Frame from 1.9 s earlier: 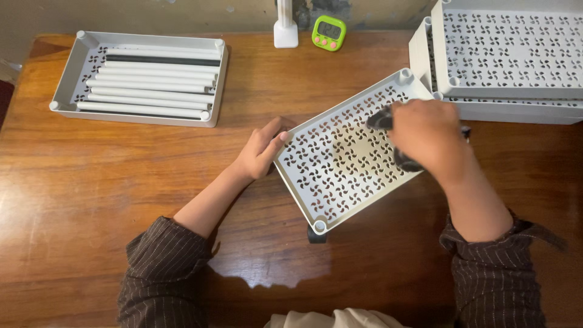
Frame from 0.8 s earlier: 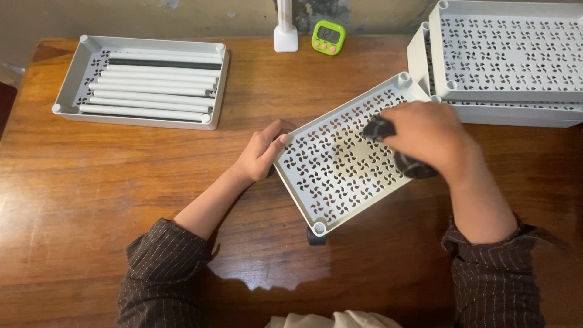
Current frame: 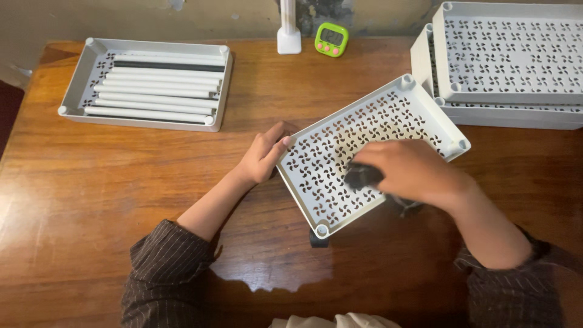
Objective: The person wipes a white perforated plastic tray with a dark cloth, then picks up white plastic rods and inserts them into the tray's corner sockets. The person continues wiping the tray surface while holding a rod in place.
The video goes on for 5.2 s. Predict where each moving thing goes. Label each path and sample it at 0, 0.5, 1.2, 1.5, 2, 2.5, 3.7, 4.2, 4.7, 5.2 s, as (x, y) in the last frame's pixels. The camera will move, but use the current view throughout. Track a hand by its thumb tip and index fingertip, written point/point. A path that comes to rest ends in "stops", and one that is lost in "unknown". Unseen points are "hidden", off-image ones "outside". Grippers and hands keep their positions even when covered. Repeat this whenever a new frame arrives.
dark checked cloth: (373, 182) (388, 169) (412, 150) (357, 188) (365, 176) (380, 151) (351, 168) (369, 149) (406, 123) (348, 169)
right hand: (370, 173)/(350, 166) (387, 169)/(384, 158) (405, 142)/(409, 118) (366, 183)/(339, 170) (374, 176)/(353, 158) (372, 149)/(373, 120) (351, 166)/(345, 144) (367, 151)/(372, 123) (400, 120)/(418, 100) (351, 169)/(340, 146)

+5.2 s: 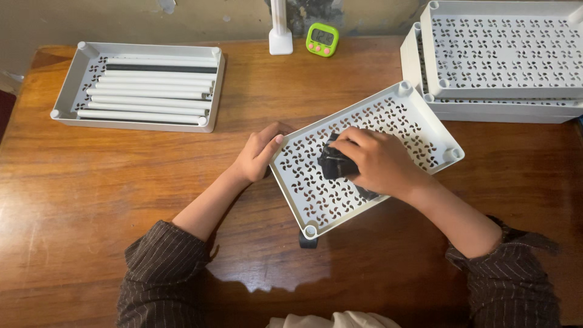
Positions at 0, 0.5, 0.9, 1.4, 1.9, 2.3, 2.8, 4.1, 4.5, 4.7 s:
dark checked cloth: (344, 168) (373, 142) (397, 122) (352, 161) (396, 125) (338, 171) (381, 134) (368, 158) (374, 166) (332, 197)
right hand: (347, 168)/(336, 145) (365, 140)/(367, 116) (391, 121)/(404, 100) (350, 162)/(342, 138) (392, 125)/(405, 102) (339, 169)/(326, 150) (379, 140)/(383, 112) (366, 155)/(361, 135) (387, 164)/(388, 154) (344, 189)/(323, 180)

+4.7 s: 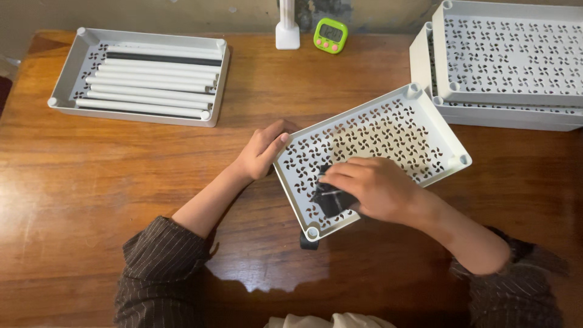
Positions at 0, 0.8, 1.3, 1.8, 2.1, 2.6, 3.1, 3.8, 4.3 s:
dark checked cloth: (335, 197) (339, 205) (429, 147) (355, 193) (369, 187) (436, 159) (370, 195) (444, 157) (382, 189)
right hand: (347, 189)/(326, 179) (345, 194)/(330, 182) (416, 137)/(438, 131) (352, 197)/(347, 179) (375, 186)/(354, 169) (426, 151)/(428, 145) (380, 190)/(351, 180) (422, 151)/(431, 143) (365, 190)/(361, 183)

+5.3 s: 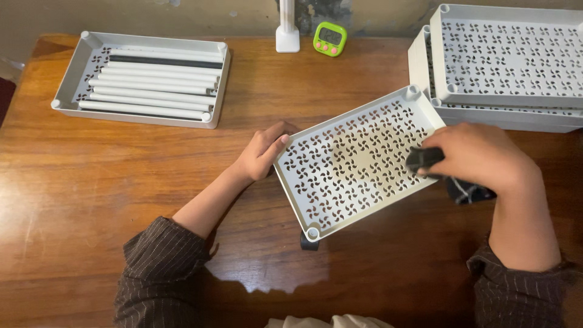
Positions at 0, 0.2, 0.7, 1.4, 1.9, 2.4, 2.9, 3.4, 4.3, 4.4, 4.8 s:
dark checked cloth: (442, 173) (424, 188) (356, 209) (416, 190) (374, 210) (355, 211) (419, 182) (351, 214) (428, 187) (407, 198) (343, 221)
left hand: (285, 135)/(298, 138) (284, 135)/(296, 140) (283, 134)/(297, 137) (285, 135)/(297, 138) (285, 136)/(299, 137) (284, 135)/(298, 138) (285, 136)/(299, 137) (284, 136)/(298, 136) (286, 135)/(285, 145) (282, 136)/(294, 138) (284, 135)/(298, 135)
right hand: (425, 172)/(427, 165) (397, 189)/(407, 185) (352, 214)/(339, 195) (400, 186)/(393, 179) (360, 209)/(352, 203) (343, 218)/(338, 203) (392, 179)/(403, 176) (342, 229)/(335, 207) (408, 181)/(420, 184) (388, 196)/(394, 194) (351, 222)/(335, 208)

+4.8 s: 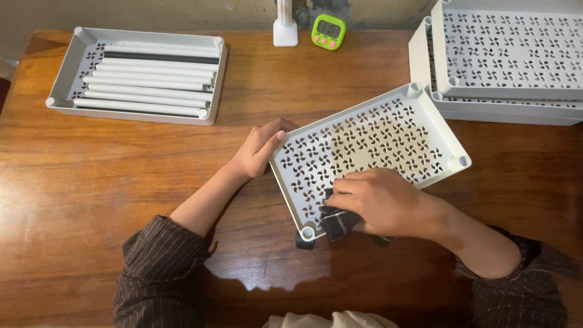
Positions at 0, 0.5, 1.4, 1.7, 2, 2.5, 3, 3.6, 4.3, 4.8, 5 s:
dark checked cloth: (343, 219) (437, 170) (335, 229) (347, 225) (428, 181) (421, 174) (353, 199) (339, 184) (381, 137) (382, 133) (400, 121)
right hand: (351, 219)/(334, 206) (424, 166)/(432, 166) (327, 236)/(316, 213) (344, 228)/(332, 215) (403, 183)/(407, 179) (393, 176)/(397, 169) (352, 196)/(334, 189) (334, 178)/(327, 167) (375, 137)/(379, 108) (373, 131)/(374, 102) (397, 117)/(407, 91)

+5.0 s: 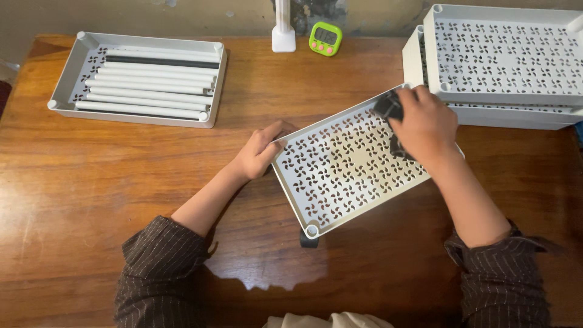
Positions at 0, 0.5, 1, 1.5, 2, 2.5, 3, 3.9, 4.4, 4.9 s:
white plastic rod: (138, 110) (138, 110) (138, 110) (137, 111) (139, 109) (248, 107) (319, 149) (323, 162) stops
left hand: (280, 143)/(294, 135) (267, 135)/(271, 125) (160, 111)/(167, 92) (161, 110)/(164, 101) (161, 112)/(168, 106) (259, 115)/(260, 92) (326, 166)/(334, 125) (324, 184)/(340, 150) (318, 185)/(337, 149) (316, 186)/(335, 145)

